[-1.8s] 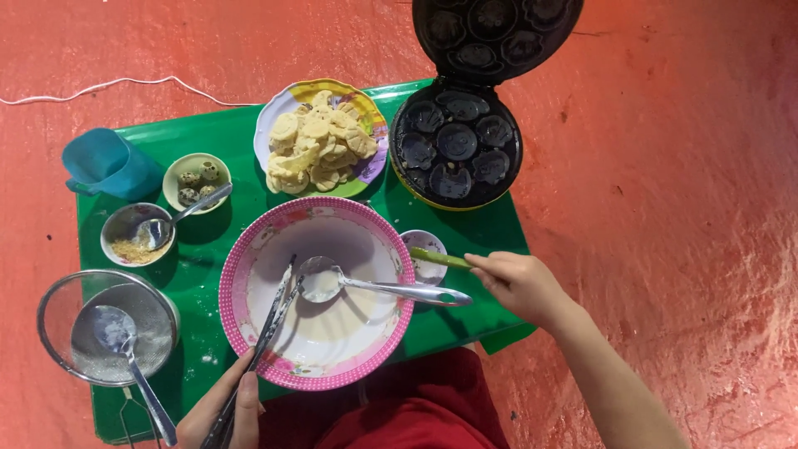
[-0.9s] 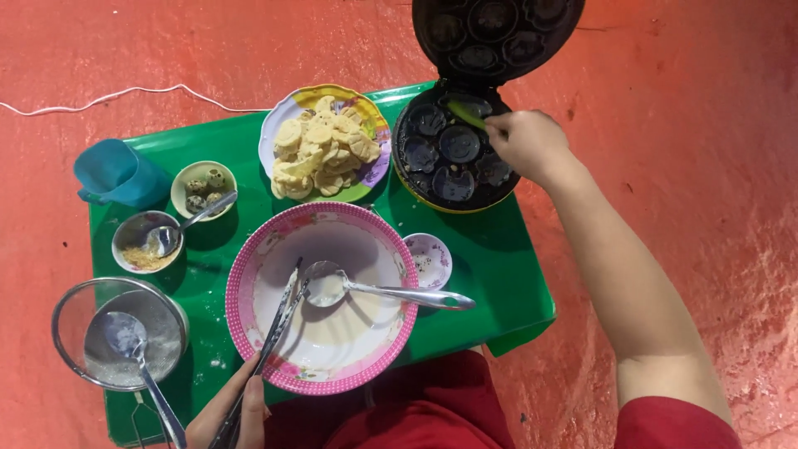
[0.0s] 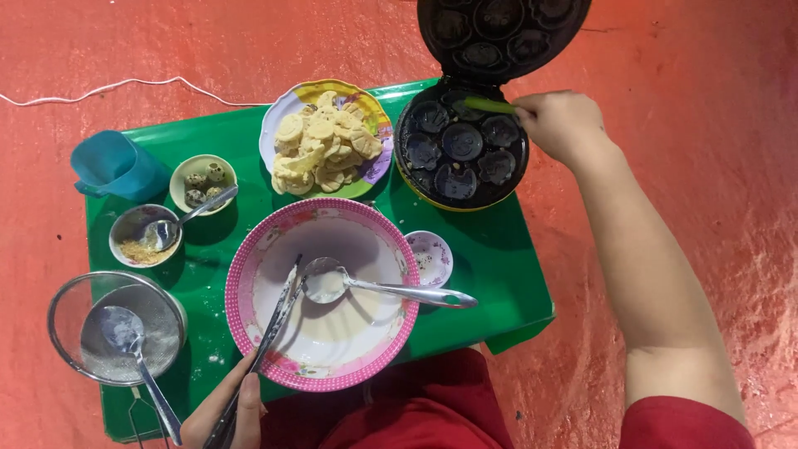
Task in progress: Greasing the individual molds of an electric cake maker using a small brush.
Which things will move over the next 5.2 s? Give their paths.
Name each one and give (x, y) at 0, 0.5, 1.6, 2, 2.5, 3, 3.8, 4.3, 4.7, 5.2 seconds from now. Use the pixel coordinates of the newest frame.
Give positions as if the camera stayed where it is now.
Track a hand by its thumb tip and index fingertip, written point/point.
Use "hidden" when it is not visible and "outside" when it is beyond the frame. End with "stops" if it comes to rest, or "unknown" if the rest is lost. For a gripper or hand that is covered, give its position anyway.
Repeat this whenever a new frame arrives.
green stalk brush: (501, 107) (499, 108) (497, 121) (471, 231) (461, 263) (510, 180) (493, 141) (487, 157) (462, 264) (463, 264)
right hand: (534, 110)/(516, 125) (522, 113)/(532, 125) (520, 121)/(510, 139) (500, 232)/(487, 223) (484, 272)/(468, 256) (539, 194)/(529, 179) (512, 144)/(502, 152) (507, 166)/(503, 178) (487, 277)/(477, 261) (489, 275)/(477, 258)

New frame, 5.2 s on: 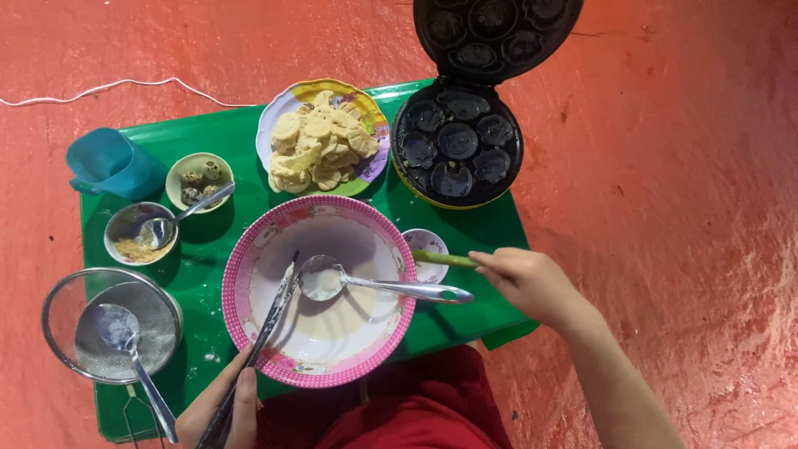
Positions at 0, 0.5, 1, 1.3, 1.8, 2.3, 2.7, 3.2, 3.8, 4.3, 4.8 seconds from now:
green stalk brush: (456, 261) (548, 46) (552, 30) (555, 21) (558, 8) (534, 61) (488, 181) (492, 177) (477, 200) (456, 251) (541, 91)
right hand: (482, 272)/(470, 255) (575, 64)/(569, 46) outside/(583, 15) outside (562, 30)/(572, 8) (557, 79)/(560, 103) (509, 190)/(504, 184) (510, 188)/(507, 180) (505, 202)/(498, 200) (478, 255)/(464, 243) (565, 105)/(556, 99)

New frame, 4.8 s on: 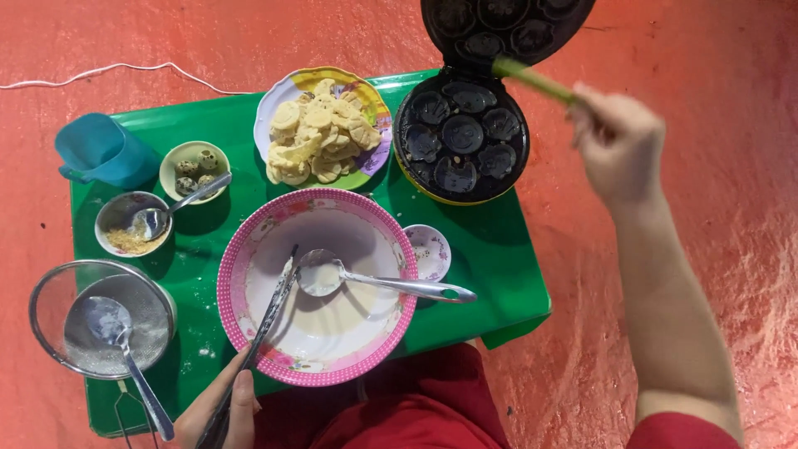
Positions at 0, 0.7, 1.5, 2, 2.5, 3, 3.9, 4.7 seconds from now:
green stalk brush: (551, 87) (546, 5) (511, 115) (459, 269) (537, 176) (589, 11) (577, 51) (460, 259)
right hand: (575, 103)/(566, 96) (560, 18)/outside (529, 125)/(524, 137) (473, 276)/(470, 284) (568, 198)/(559, 191) (616, 21)/(614, 19) (581, 78)/(593, 80) (481, 269)/(480, 271)

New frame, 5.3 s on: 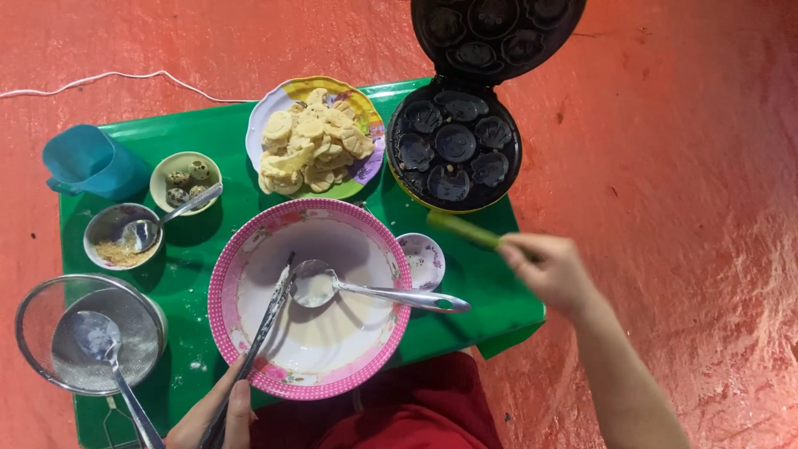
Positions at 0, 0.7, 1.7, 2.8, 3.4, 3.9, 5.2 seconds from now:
green stalk brush: (480, 236) (486, 73) (498, 82) (451, 267) (538, 152) (545, 57) (537, 81)
right hand: (505, 253)/(500, 243) (507, 84)/(521, 110) (521, 93)/(527, 113) (464, 266)/(467, 279) (562, 166)/(556, 162) (554, 60)/(574, 83) (550, 98)/(564, 130)

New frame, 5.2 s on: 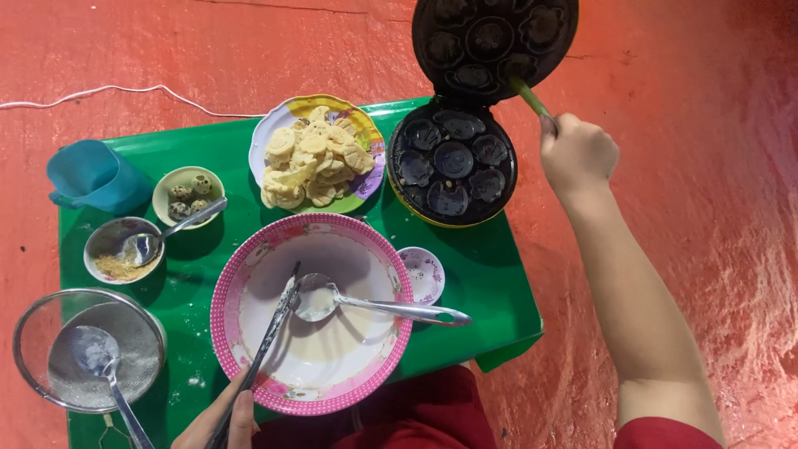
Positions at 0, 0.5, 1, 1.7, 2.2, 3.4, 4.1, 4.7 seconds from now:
green stalk brush: (534, 102) (458, 275) (466, 254) (564, 59) (596, 43) (493, 204) (452, 271) (506, 163)
right hand: (546, 118)/(560, 148) (476, 273)/(492, 286) (484, 261)/(492, 268) (582, 75)/(583, 104) (614, 58)/(620, 71) (512, 195)/(515, 218) (462, 265)/(473, 283) (537, 168)/(530, 178)

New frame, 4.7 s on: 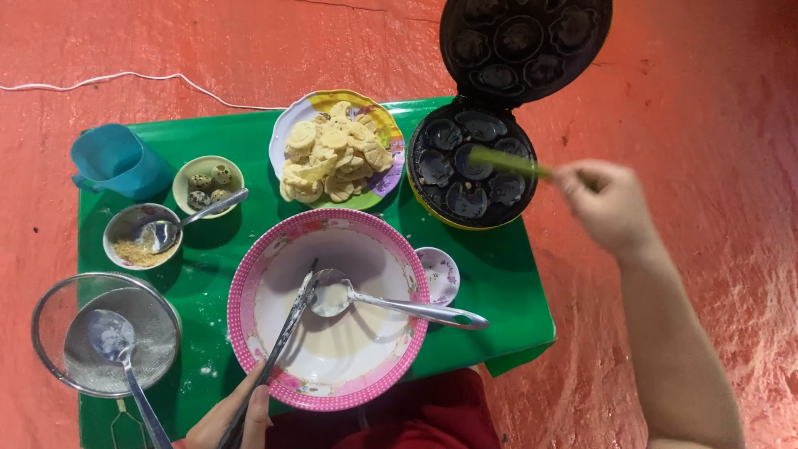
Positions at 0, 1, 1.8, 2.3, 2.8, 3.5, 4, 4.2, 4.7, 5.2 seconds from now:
green stalk brush: (526, 167) outside (510, 41) (489, 249) (470, 276) (496, 208) (506, 212) (517, 207) (509, 203) (475, 248)
right hand: (559, 174)/(550, 183) (535, 4)/(566, 37) (523, 51)/(545, 89) (505, 242)/(516, 255) (485, 273)/(503, 290) (515, 207)/(512, 227) (525, 209)/(537, 236) (540, 200)/(550, 226) (513, 207)/(515, 183) (487, 250)/(480, 245)

